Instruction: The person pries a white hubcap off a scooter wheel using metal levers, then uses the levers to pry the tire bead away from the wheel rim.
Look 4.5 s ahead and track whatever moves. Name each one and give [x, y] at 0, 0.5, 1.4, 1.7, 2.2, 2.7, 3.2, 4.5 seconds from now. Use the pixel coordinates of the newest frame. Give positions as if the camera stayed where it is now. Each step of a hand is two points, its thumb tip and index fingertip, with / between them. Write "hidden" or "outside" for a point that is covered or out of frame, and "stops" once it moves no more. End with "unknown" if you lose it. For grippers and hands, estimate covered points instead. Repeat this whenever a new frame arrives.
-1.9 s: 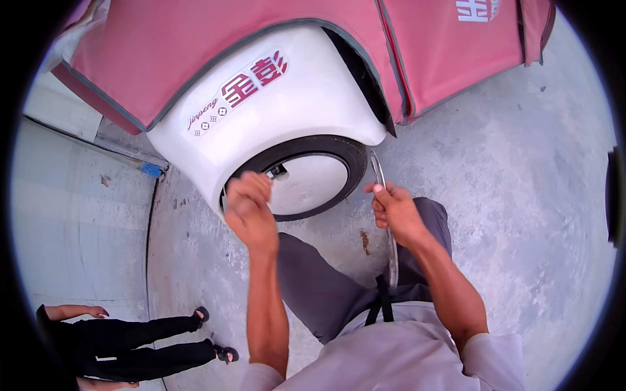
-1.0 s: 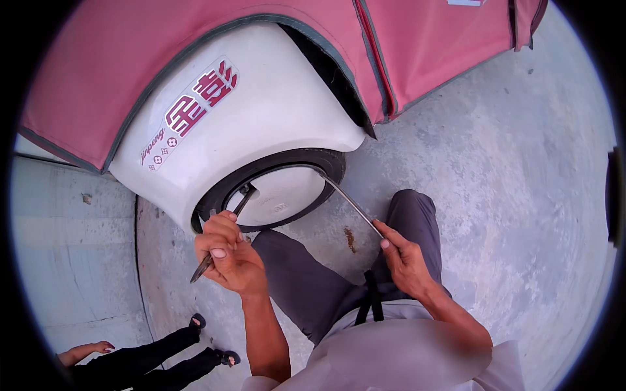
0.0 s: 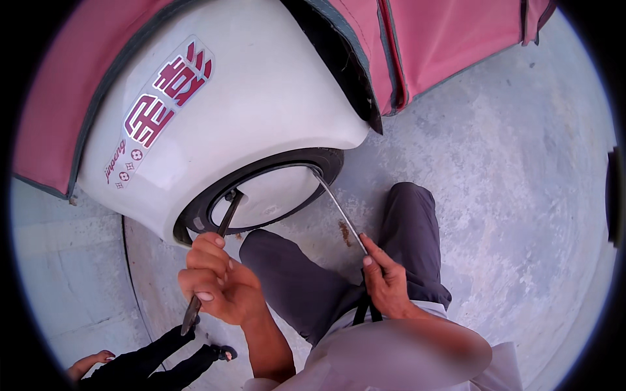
dark metal tire lever: [215, 250] [210, 251] [209, 255] [211, 257] [206, 252] [192, 255] [194, 260] [208, 258]
shiny metal tire lever: [357, 238] [375, 202] [371, 218] [371, 203] [375, 211] [383, 197] [389, 194] [287, 162]
left hand: [200, 289]/[215, 288] [203, 279]/[215, 284] [205, 274]/[214, 286] [208, 277]/[214, 289] [193, 273]/[203, 283] [157, 279]/[181, 292] [191, 291]/[202, 293] [226, 297]/[228, 300]
right hand: [365, 261]/[361, 240] [402, 222]/[390, 209] [385, 238]/[377, 220] [395, 222]/[385, 208] [393, 228]/[386, 212] [407, 219]/[396, 205] [413, 214]/[404, 200] [324, 166]/[291, 152]

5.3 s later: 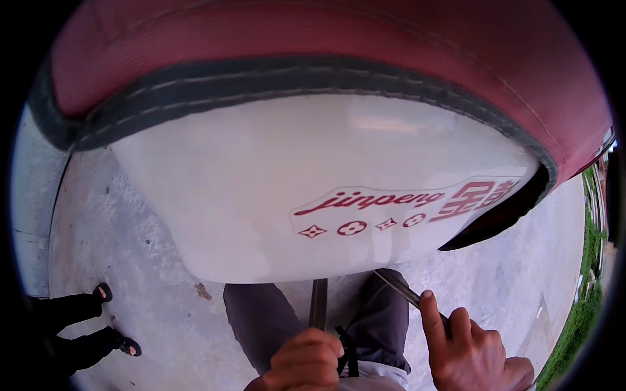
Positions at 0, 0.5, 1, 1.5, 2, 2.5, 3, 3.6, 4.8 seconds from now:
dark metal tire lever: [318, 318] [317, 314] [320, 326] [312, 353] [336, 344] [355, 351] [356, 351] [341, 354] [356, 335]
shiny metal tire lever: [413, 298] [404, 272] [404, 285] [404, 290] [401, 295] [400, 293] [402, 292] [407, 290] [410, 288]
left hand: outside outside/[328, 389] outside/[330, 390] outside outside unknown
right hand: [447, 336]/[434, 294] [436, 298]/[422, 266] [436, 324]/[424, 284] [430, 327]/[422, 287] [421, 333]/[421, 297] [418, 312]/[415, 302] [420, 317]/[419, 297] [424, 316]/[425, 297] [421, 315]/[424, 293]

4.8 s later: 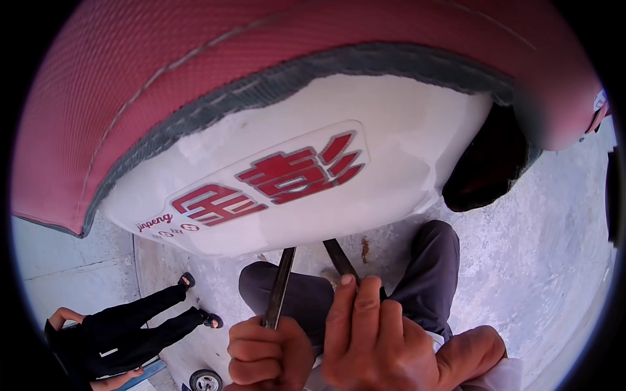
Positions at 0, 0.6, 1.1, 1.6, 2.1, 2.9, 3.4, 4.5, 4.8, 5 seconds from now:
dark metal tire lever: [275, 308] [271, 287] [243, 292] [231, 285] [242, 284] [256, 283] [249, 310] [257, 358] [250, 330] [245, 329]
shiny metal tire lever: [347, 272] [346, 270] [343, 272] [342, 266] [352, 260] [354, 261] [355, 264] [360, 261] [357, 262] [355, 262]
left hand: outside/[262, 385] outside/[252, 348] [214, 382]/[222, 313] [204, 360]/[215, 291] [202, 358]/[219, 292] [225, 356]/[227, 279] [263, 301]/[255, 281] [259, 362]/[272, 352] [251, 349]/[261, 329] [247, 351]/[256, 329]
right hand: [363, 306]/[362, 281] [365, 301]/[360, 280] [364, 297]/[355, 285] [375, 294]/[368, 273] [373, 295]/[370, 270] [371, 318]/[370, 278] [376, 297]/[374, 267] [388, 309]/[384, 276] [381, 307]/[374, 277] [383, 289]/[376, 265]

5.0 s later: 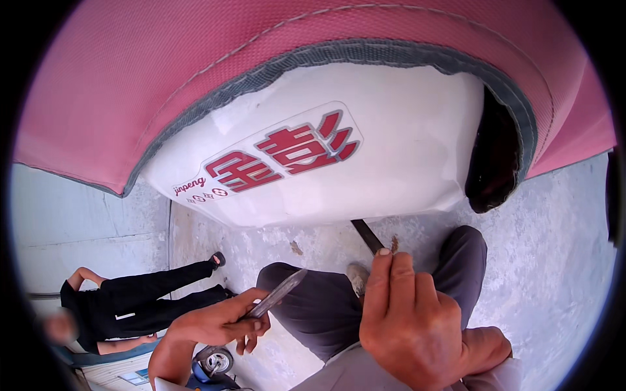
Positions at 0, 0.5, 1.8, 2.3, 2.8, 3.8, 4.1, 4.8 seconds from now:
dark metal tire lever: [264, 305] [256, 284] [275, 258] [290, 256] [281, 262] [280, 266] [292, 263] [295, 264]
shiny metal tire lever: [377, 247] [379, 248] [373, 243] [376, 244] [380, 245] [385, 238] [380, 244] [392, 233]
left hand: [261, 325]/[275, 307] [229, 327]/[235, 304] [248, 295]/[258, 266] [269, 293]/[278, 265] [285, 272]/[257, 278] [302, 288]/[269, 300] [195, 308]/[236, 295] [174, 343]/[231, 331]
right hand: [399, 278]/[395, 252] [395, 293]/[392, 264] [399, 291]/[396, 260] unknown

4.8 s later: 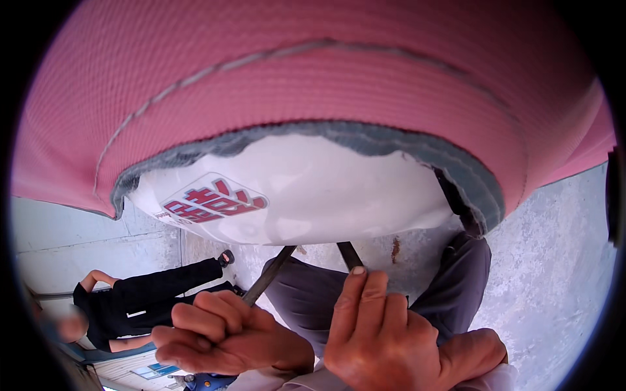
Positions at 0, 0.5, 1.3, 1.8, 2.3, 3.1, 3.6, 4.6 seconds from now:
dark metal tire lever: [259, 286] [253, 285] [278, 279] [274, 272] [262, 272] [267, 274] [265, 281] [246, 284]
shiny metal tire lever: [353, 263] [354, 265] [360, 261] [362, 261] [360, 261] [366, 261] [364, 268] [356, 257]
left hand: [155, 348]/[203, 341] [148, 334]/[195, 325] [197, 363]/[235, 332] [165, 335]/[211, 313] [153, 314]/[201, 292] [159, 321]/[176, 256] [170, 309]/[190, 268] [177, 329]/[199, 282]
right hand: [379, 300]/[373, 281] [373, 298]/[374, 274] [379, 298]/[380, 270] [386, 295]/[389, 268] [366, 310]/[373, 282] [380, 313]/[379, 283] [382, 311]/[388, 281] [378, 308]/[372, 271]

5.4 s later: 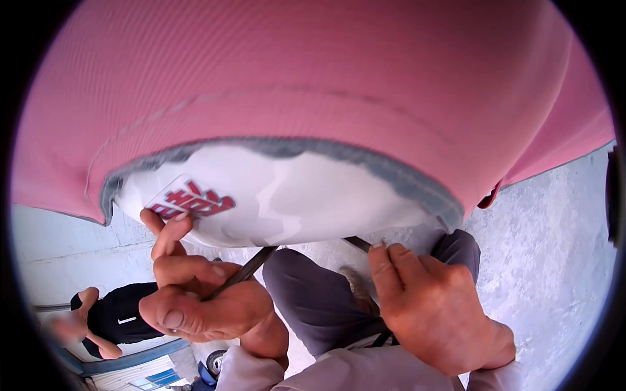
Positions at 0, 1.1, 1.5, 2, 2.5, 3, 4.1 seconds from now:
dark metal tire lever: [241, 275] [300, 309] [303, 300] [320, 293] [309, 306] [331, 301] [385, 270]
shiny metal tire lever: [369, 247] [363, 251] [389, 251] [400, 246] [413, 235] [443, 252] [431, 254]
left hand: [157, 316]/[186, 281] [326, 296]/[314, 291] [322, 296]/[316, 297] [316, 296]/[310, 303] [331, 274]/[314, 291] [332, 303]/[315, 309] [404, 299]/[371, 306]
right hand: [393, 295]/[383, 256] [393, 287]/[395, 278] [416, 281]/[413, 254] [422, 277]/[418, 246] [436, 266]/[428, 238] [477, 288]/[471, 258] [447, 292]/[448, 256]

